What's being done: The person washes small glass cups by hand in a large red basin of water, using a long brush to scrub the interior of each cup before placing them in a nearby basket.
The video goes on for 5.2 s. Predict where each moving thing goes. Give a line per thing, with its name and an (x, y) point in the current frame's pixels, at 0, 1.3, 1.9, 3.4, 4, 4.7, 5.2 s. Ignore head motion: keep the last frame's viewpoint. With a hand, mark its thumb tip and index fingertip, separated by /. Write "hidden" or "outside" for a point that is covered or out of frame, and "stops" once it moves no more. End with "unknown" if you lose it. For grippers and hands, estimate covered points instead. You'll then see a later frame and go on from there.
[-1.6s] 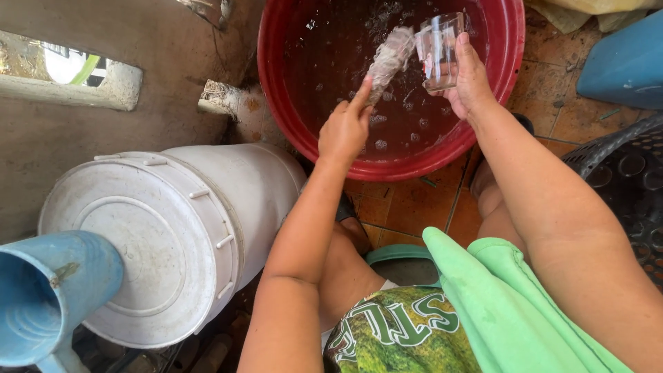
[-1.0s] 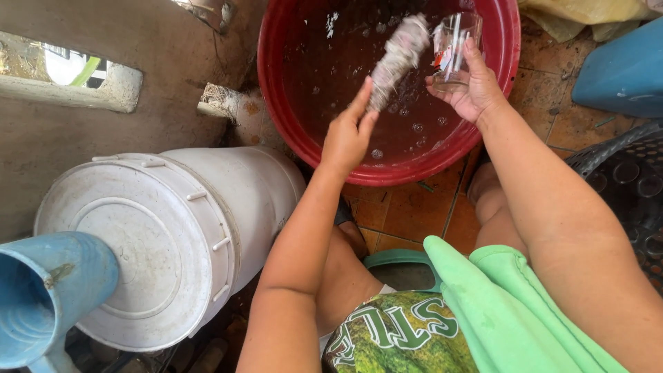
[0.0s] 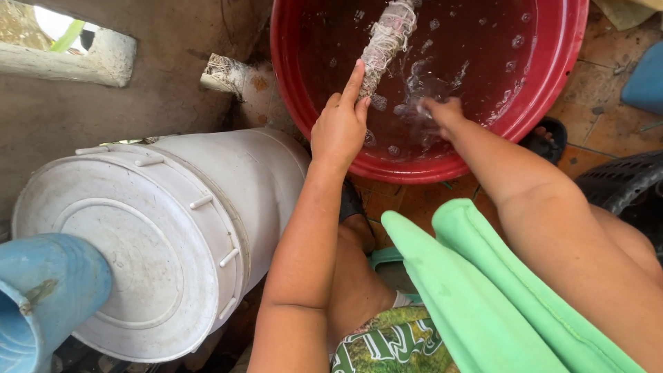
string-wrapped bottle brush: (379, 56) (423, 77) (419, 74) (423, 89) (471, 117) (380, 125) (507, 58)
small clear glass cup: (425, 102) (491, 81) (506, 64) (480, 51) (515, 63) (554, 53) (529, 76)
left hand: (366, 99)/(358, 63) (406, 120)/(404, 80) (399, 119)/(399, 79) (401, 135)/(402, 92) (432, 162)/(453, 126) (366, 148)/(372, 122) (469, 122)/(475, 67)
right hand: (422, 100)/(447, 100) (515, 54)/(475, 63) (528, 48)/(493, 53) (523, 20)/(500, 32) (571, 42)/(535, 44) (600, 28)/(540, 34) (557, 36)/(519, 45)

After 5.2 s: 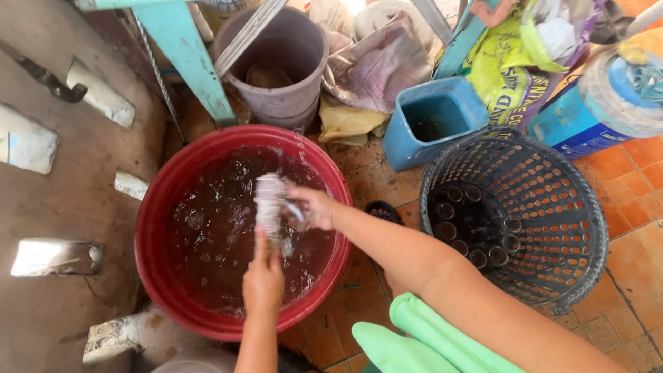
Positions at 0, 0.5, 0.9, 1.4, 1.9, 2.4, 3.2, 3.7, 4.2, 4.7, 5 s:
string-wrapped bottle brush: (269, 213) (265, 214) (276, 231) (259, 229) (186, 255) (191, 247) (290, 255) (284, 225) (273, 222) (257, 259) (283, 263)
small clear glass cup: (295, 210) (291, 210) (289, 195) (286, 196) (301, 217) (266, 265) (311, 220) (304, 213) (298, 202) (301, 184) (288, 180)
left hand: (277, 253)/(258, 227) (273, 254)/(258, 230) (275, 269)/(266, 246) (266, 264)/(248, 242) (201, 282)/(177, 265) (204, 275)/(184, 257) (285, 297)/(277, 265) (292, 268)/(273, 242) (294, 261)/(271, 239) (272, 284)/(254, 268) (289, 280)/(280, 270)
right hand: (286, 191)/(280, 201) (287, 189)/(281, 197) (294, 182)/(285, 194) (287, 187)/(282, 198) (304, 223)/(302, 208) (269, 260)/(279, 263) (289, 199)/(282, 214) (295, 194)/(276, 209) (291, 194)/(285, 206) (305, 190)/(292, 186) (307, 171)/(303, 174)

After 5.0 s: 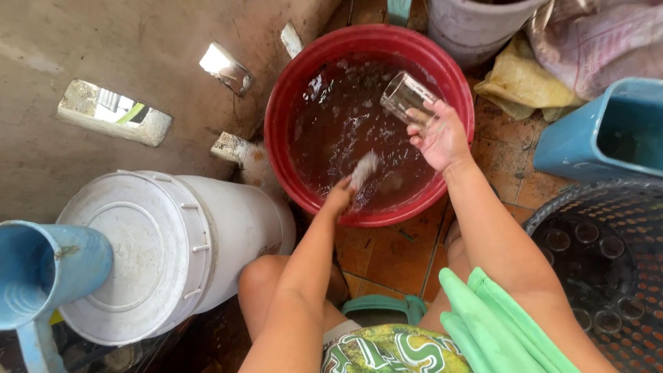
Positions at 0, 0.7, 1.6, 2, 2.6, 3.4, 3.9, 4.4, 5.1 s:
string-wrapped bottle brush: (360, 174) (353, 148) (398, 167) (409, 160) (403, 153) (382, 161) (385, 158) (397, 158) (399, 161)
small clear glass cup: (410, 102) (408, 130) (422, 132) (432, 121) (435, 124) (445, 113) (415, 136) (439, 120) (434, 113)
left hand: (356, 190)/(354, 178) (319, 167)/(336, 146) (379, 188)/(381, 166) (391, 184)/(400, 175) (380, 180)/(380, 152) (352, 195)/(344, 170) (357, 170)/(356, 178) (354, 206)/(358, 181) (379, 201)/(381, 176)
right hand: (434, 103)/(427, 105) (436, 104)/(421, 103) (432, 103)/(416, 104) (454, 98)/(425, 92) (449, 90)/(448, 99) (474, 88)/(452, 91) (433, 110)/(422, 117) (471, 99)/(448, 98) (464, 96)/(433, 93)

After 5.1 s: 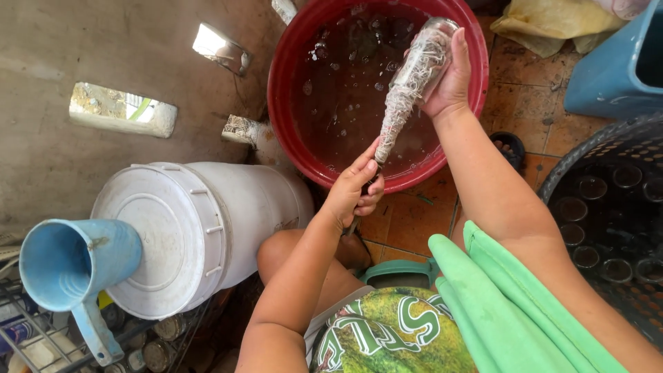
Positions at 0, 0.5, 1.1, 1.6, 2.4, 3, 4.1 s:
string-wrapped bottle brush: (395, 118) (394, 112) (408, 119) (390, 124) (358, 133) (359, 126) (299, 100)
small clear glass cup: (427, 60) (421, 55) (433, 64) (408, 76) (370, 91) (414, 73) (401, 129)
left hand: (376, 164)/(379, 138) (373, 164)/(375, 135) (382, 171)/(390, 145) (369, 172)/(375, 145) (345, 174)/(349, 147) (330, 162)/(325, 153) (290, 143)/(286, 124)
right hand: (457, 34)/(426, 37) (462, 31)/(423, 23) (465, 33)/(415, 26) (413, 54)/(404, 51) (381, 69)/(363, 69) (432, 51)/(411, 46) (397, 117)/(418, 126)

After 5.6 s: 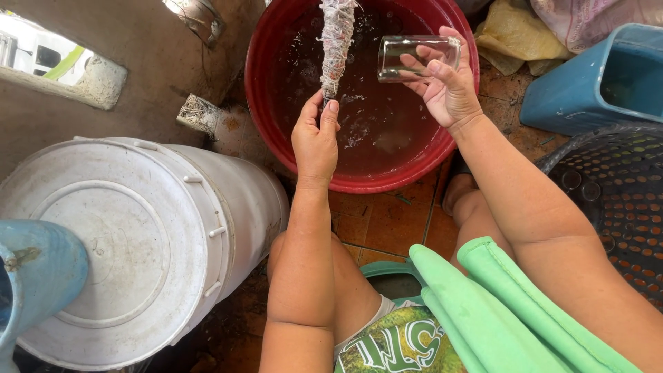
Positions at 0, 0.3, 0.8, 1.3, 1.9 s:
string-wrapped bottle brush: (335, 56) (367, 60) (355, 64) (358, 59) (386, 61)
small clear glass cup: (417, 59) (445, 31) (459, 23) (456, 26) (477, 11)
left hand: (332, 104)/(325, 90) (351, 123)/(349, 110) (345, 125)/(343, 109) (345, 129)/(338, 108) (356, 130)/(352, 104)
right hand: (429, 65)/(442, 33) (439, 48)/(480, 18) (457, 51)/(501, 10) (451, 52)/(495, 12) (486, 26)/(509, 12)

